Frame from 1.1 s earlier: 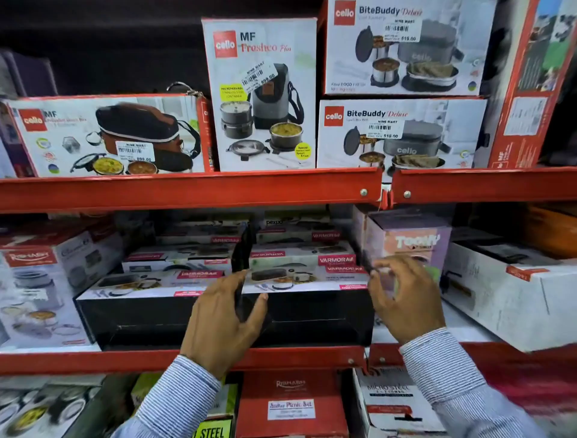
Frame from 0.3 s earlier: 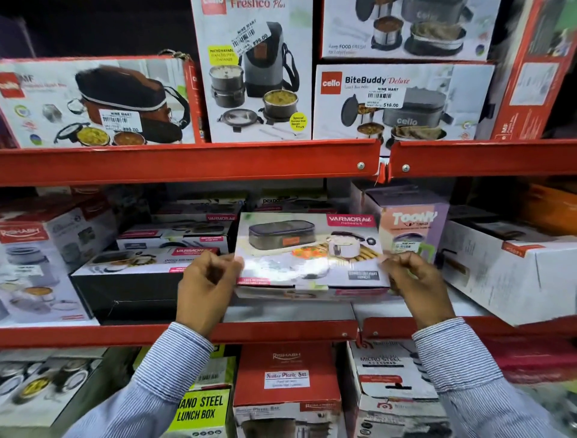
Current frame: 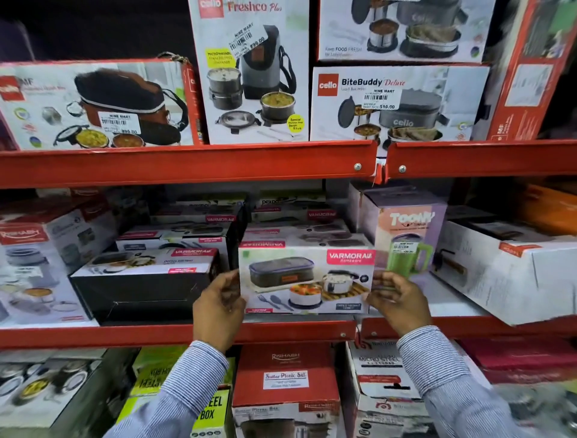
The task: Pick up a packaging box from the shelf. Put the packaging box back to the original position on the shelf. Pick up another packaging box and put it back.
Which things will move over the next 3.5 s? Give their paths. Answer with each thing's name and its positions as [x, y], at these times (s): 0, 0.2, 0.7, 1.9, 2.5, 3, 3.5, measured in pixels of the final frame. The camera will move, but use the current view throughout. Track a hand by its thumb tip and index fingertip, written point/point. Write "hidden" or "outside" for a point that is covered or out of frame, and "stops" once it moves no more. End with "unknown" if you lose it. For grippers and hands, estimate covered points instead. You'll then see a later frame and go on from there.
Varmora lunch box carton: [144, 285] [144, 285] [144, 285] [103, 267] [145, 289] [146, 291] [136, 290]
left hand: [245, 301]/[242, 275] [249, 311]/[243, 289] [189, 305]/[185, 288] [59, 282]/[56, 286] [97, 310]/[97, 288] [94, 310]/[92, 292] [82, 311]/[74, 296]
right hand: [363, 300]/[370, 281] [359, 308]/[365, 288] [308, 291]/[310, 282] [195, 274]/[205, 274] [210, 311]/[222, 301] [211, 313]/[228, 295] [226, 324]/[232, 306]

